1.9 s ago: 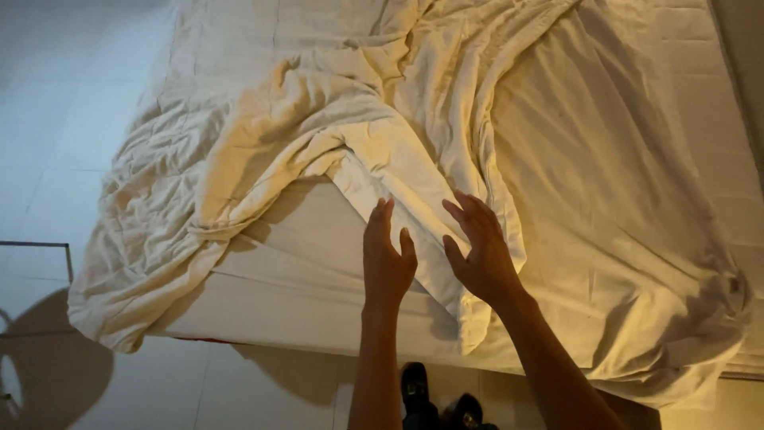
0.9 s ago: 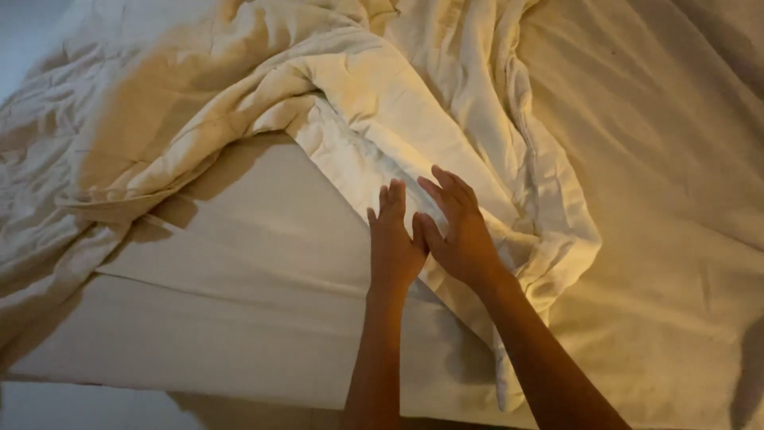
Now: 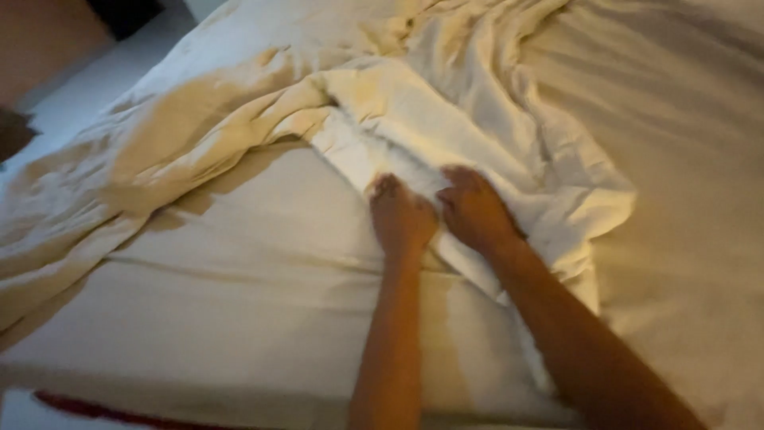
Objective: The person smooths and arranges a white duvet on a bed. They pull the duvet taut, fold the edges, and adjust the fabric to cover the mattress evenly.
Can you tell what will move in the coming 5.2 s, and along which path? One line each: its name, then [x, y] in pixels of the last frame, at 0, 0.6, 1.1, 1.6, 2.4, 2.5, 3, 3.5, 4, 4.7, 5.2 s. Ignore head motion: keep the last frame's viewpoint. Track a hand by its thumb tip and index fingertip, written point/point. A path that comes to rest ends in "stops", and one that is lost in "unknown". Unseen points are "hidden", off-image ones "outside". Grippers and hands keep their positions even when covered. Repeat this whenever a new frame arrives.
white duvet: [400, 107] [397, 112] [408, 121] [401, 127] [415, 162] [414, 157] [403, 131] [405, 134] [409, 134] [409, 148] [406, 163]
left hand: [420, 199]/[392, 177] [409, 198]/[389, 184] [419, 217]/[396, 200] [446, 239]/[420, 227] [501, 301]/[461, 274] [504, 299]/[463, 274] [402, 225]/[370, 203] [400, 219]/[362, 203] [399, 232]/[375, 219] [414, 261]/[382, 244] [419, 274]/[388, 258]
right hand: [444, 206]/[438, 196] [421, 249]/[436, 202] [446, 251]/[440, 216] [482, 284]/[472, 247] [551, 366]/[523, 301] [545, 360]/[519, 295] [435, 278]/[434, 224] [434, 282]/[434, 236] [449, 289]/[439, 252] [466, 327]/[455, 280] [478, 348]/[464, 298]

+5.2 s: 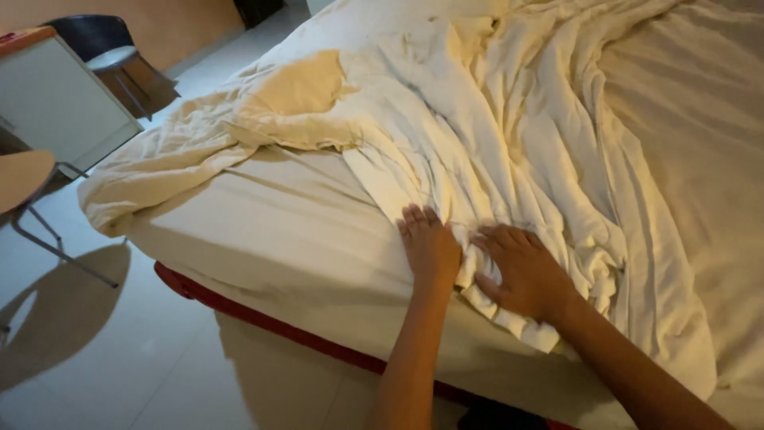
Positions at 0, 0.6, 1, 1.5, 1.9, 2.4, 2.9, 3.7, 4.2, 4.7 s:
white duvet: [460, 137] [452, 131] [457, 127] [453, 140] [451, 147] [450, 149] [447, 131] [443, 138] [438, 142] [444, 145]
left hand: [449, 224]/[425, 207] [431, 191]/[418, 198] [408, 193]/[379, 172] [404, 207]/[388, 187] [412, 219]/[390, 200] [421, 244]/[395, 223] [399, 196]/[389, 201] [379, 209]/[363, 188] [379, 212]/[365, 192] [381, 218]/[364, 197]
right hand: [481, 279]/[479, 239] [469, 224]/[459, 192] [448, 234]/[446, 198] [460, 253]/[460, 212] [469, 263]/[471, 217] [486, 281]/[484, 242] [458, 219]/[454, 203] [413, 250]/[410, 217] [411, 252]/[408, 222] [417, 256]/[413, 231]

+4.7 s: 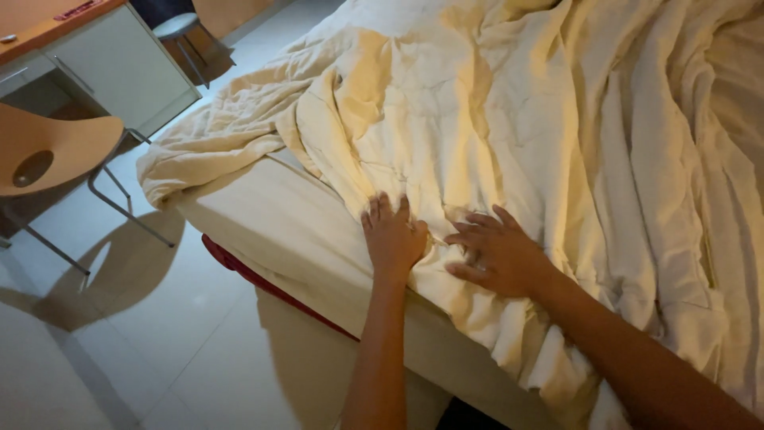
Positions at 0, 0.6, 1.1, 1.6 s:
white duvet: [495, 149] [490, 151] [497, 168] [497, 159]
left hand: [417, 221]/[402, 195] [430, 238]/[408, 209] [436, 268]/[415, 235] [408, 221]/[382, 190]
right hand: [450, 271]/[450, 241] [465, 258]/[472, 247] [478, 293]/[484, 274] [464, 283]/[464, 234]

